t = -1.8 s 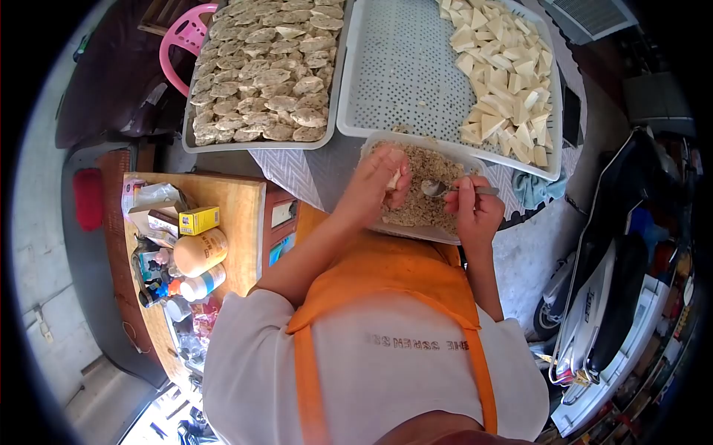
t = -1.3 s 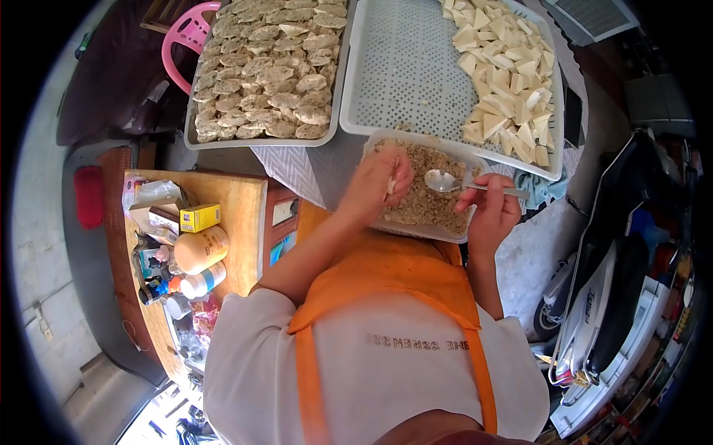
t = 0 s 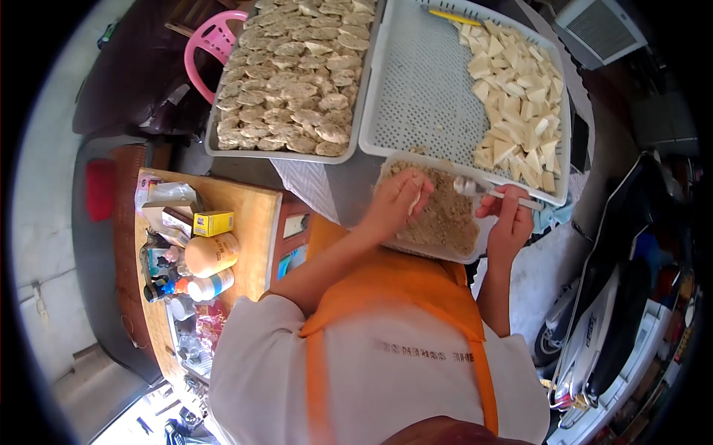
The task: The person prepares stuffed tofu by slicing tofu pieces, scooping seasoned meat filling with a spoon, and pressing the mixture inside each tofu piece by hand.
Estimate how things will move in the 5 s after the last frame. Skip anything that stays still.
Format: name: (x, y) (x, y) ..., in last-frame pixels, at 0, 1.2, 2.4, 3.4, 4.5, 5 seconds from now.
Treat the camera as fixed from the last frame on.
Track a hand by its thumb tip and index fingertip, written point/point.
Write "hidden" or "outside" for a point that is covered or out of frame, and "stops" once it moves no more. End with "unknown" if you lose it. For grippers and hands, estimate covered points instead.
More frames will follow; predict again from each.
metal spoon: (492, 194) (466, 201) (463, 202) (469, 202) (467, 189) (448, 187)
triangular tofu piece: hidden hidden hidden hidden (410, 124) (425, 151)
left hand: (419, 177)/(426, 197) (415, 167)/(435, 168) (415, 183)/(417, 204) (390, 39)/(390, 38) (406, 122)/(420, 106) (425, 164)/(440, 134)
right hand: (512, 193)/(496, 193) (470, 197)/(466, 202) (468, 198)/(467, 201) (468, 200)/(468, 204) (492, 201)/(486, 196) (461, 213)/(459, 204)

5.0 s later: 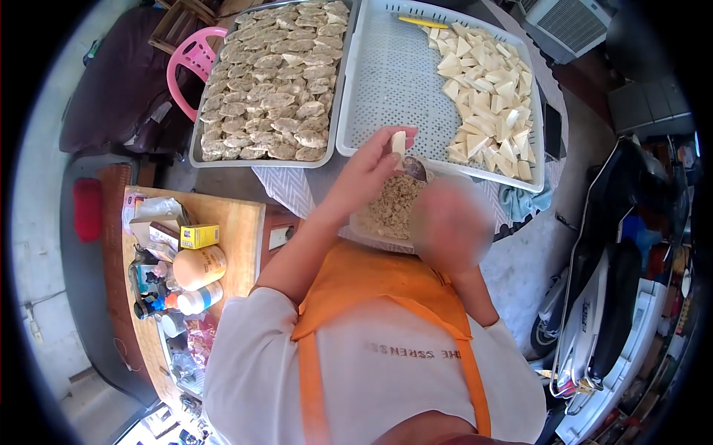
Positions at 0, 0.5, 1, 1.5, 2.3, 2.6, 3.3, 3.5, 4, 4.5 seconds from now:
metal spoon: (421, 176) (410, 177) (438, 175) (442, 196) (436, 195) (465, 198) (454, 203) (428, 202) (426, 194) (445, 194)
triangular tofu piece: (398, 146) (405, 174) (368, 173) (387, 177) (415, 196) (398, 191) (397, 192) (395, 191) (391, 191) (393, 184)
left hand: (399, 157)/(411, 129) (405, 175)/(423, 155) (367, 174)/(384, 159) (384, 181)/(405, 164) (412, 200)/(425, 182) (400, 190)/(415, 178) (398, 178)/(414, 185) (389, 171)/(414, 184) (385, 169)/(411, 181) (393, 182)/(398, 201)
right hand: (437, 199)/(433, 190) (423, 202)/(421, 192) (435, 179)/(428, 177) (452, 191)/(439, 189) (430, 195)/(429, 195) (474, 190)/(465, 195) (469, 196)/(459, 197) (439, 197)/(430, 199) (445, 187)/(434, 188) (458, 190)/(450, 189)

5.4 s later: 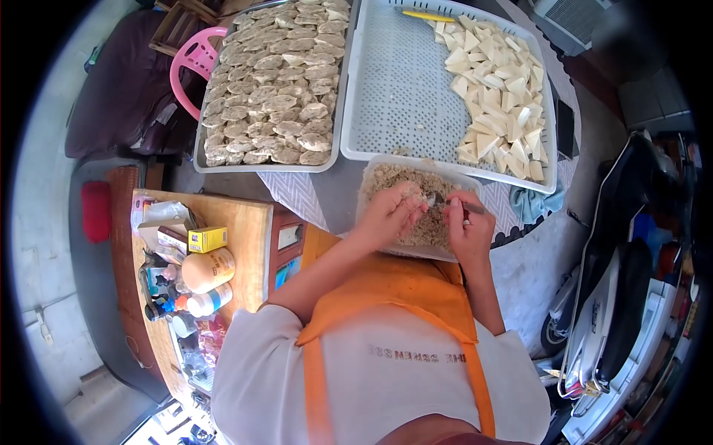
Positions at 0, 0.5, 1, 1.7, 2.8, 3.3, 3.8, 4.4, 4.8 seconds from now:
metal spoon: (450, 202) (447, 203) (454, 208) (451, 201) (446, 205) (453, 208) (471, 208) (460, 204) (453, 207)
triangular tofu piece: (412, 197) hidden hidden (409, 194) hidden hidden (427, 199) stops
left hand: (419, 200)/(420, 208) (411, 197)/(405, 218) (408, 191)/(409, 199) (395, 164)/(426, 183) (413, 186)/(406, 204) (406, 184)/(408, 202) (430, 200)/(442, 185) (397, 172)/(404, 189) (408, 180)/(402, 208)
right hand: (455, 200)/(452, 199) (456, 202)/(452, 203) (461, 205)/(456, 205) (466, 200)/(456, 196) (459, 201)/(453, 203) (459, 207)/(454, 208) (476, 203)/(464, 203) (469, 202)/(461, 203) (459, 204)/(451, 206)

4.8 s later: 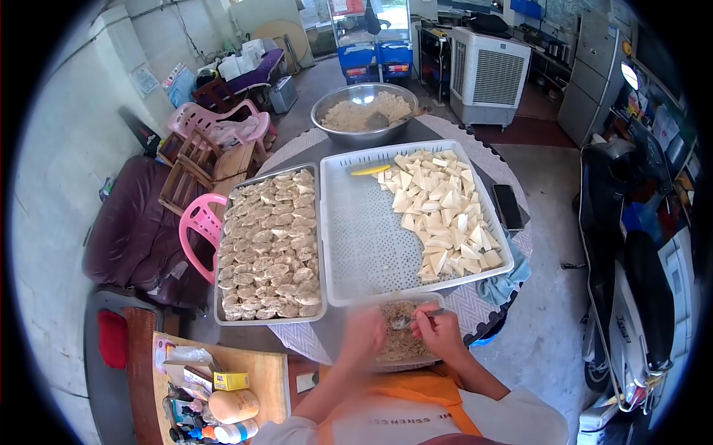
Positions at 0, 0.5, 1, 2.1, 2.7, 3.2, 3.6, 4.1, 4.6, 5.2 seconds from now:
metal spoon: (417, 318) (422, 318) (430, 310) (405, 323) (426, 314) (418, 317) (416, 319) stops
triangular tofu piece: (390, 317) (390, 316) hidden (375, 327) (368, 321) (382, 317) (374, 328) (375, 328) (378, 314) (251, 217)
left hand: (376, 310)/(379, 331) (392, 318)/(393, 313) (389, 323)/(384, 302) (362, 310)/(379, 317) (356, 303)/(375, 320) (371, 303)/(385, 300) (370, 308)/(384, 311) (372, 306)/(381, 319) (382, 321)/(379, 333) (258, 219)/(253, 212)
right hand: (419, 315)/(416, 318) (415, 318)/(409, 322) (438, 303)/(431, 307) (413, 317)/(406, 318) (436, 307)/(427, 309) (419, 315)/(415, 316) stops

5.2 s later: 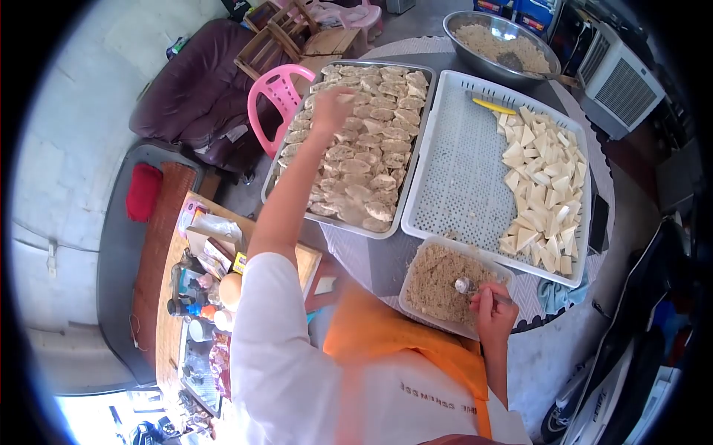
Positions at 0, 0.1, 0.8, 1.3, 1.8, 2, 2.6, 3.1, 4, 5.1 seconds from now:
metal spoon: (480, 291) (480, 292) (483, 291) (481, 292) (479, 291) (479, 291) (497, 289) (475, 294) (479, 286) (512, 297)
triangular tofu piece: hidden hidden hidden hidden hidden (513, 182) (444, 236) (456, 254) (439, 266) (445, 276)
left hand: (354, 104)/(350, 94) (343, 97)/(339, 87) (434, 115)/(434, 112) (507, 179)/(500, 174) (513, 189)/(522, 187) (504, 182)/(512, 179) (447, 238)/(459, 221) (457, 258)/(472, 240) (435, 272)/(457, 261) (452, 266)/(461, 274)
right hand: (487, 290)/(482, 289) (486, 290)/(482, 289) (487, 290)/(482, 289) (484, 293)/(481, 292) (484, 290)/(480, 290) (484, 291)/(480, 290) (502, 289)/(497, 285) (475, 295)/(477, 289) (488, 280)/(477, 282) (530, 287)/(517, 292)

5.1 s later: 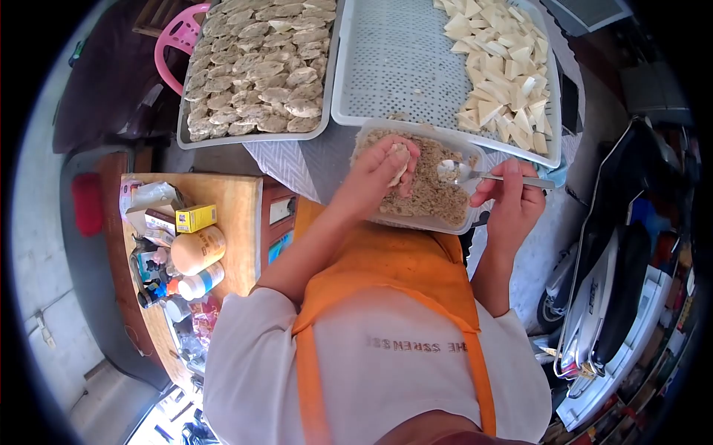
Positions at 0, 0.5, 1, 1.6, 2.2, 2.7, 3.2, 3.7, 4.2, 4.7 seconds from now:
metal spoon: (490, 177) (436, 179) (434, 173) (459, 169) (457, 170) (458, 170) (458, 177) (474, 167) (443, 177) (463, 172)
triangular tofu piece: (398, 162) (395, 167) (390, 167) (402, 158) (399, 156) (401, 157) (426, 169) (395, 155) (386, 170) (399, 164)
left hand: (402, 148)/(416, 156) (379, 134)/(408, 149) (373, 133)/(405, 151) (404, 152)/(401, 184) (400, 149)/(395, 184) (400, 148)/(392, 183) (432, 170)/(439, 152) (407, 153)/(414, 147) (384, 131)/(387, 164) (396, 134)/(419, 137)
right hand: (511, 163)/(495, 169) (439, 171)/(431, 171) (453, 169)/(443, 166) (470, 167)/(461, 165) (468, 166)/(460, 164) (469, 167)/(460, 164) (470, 170)/(456, 172) (490, 162)/(477, 161) (439, 173)/(427, 177) (473, 168)/(464, 166)

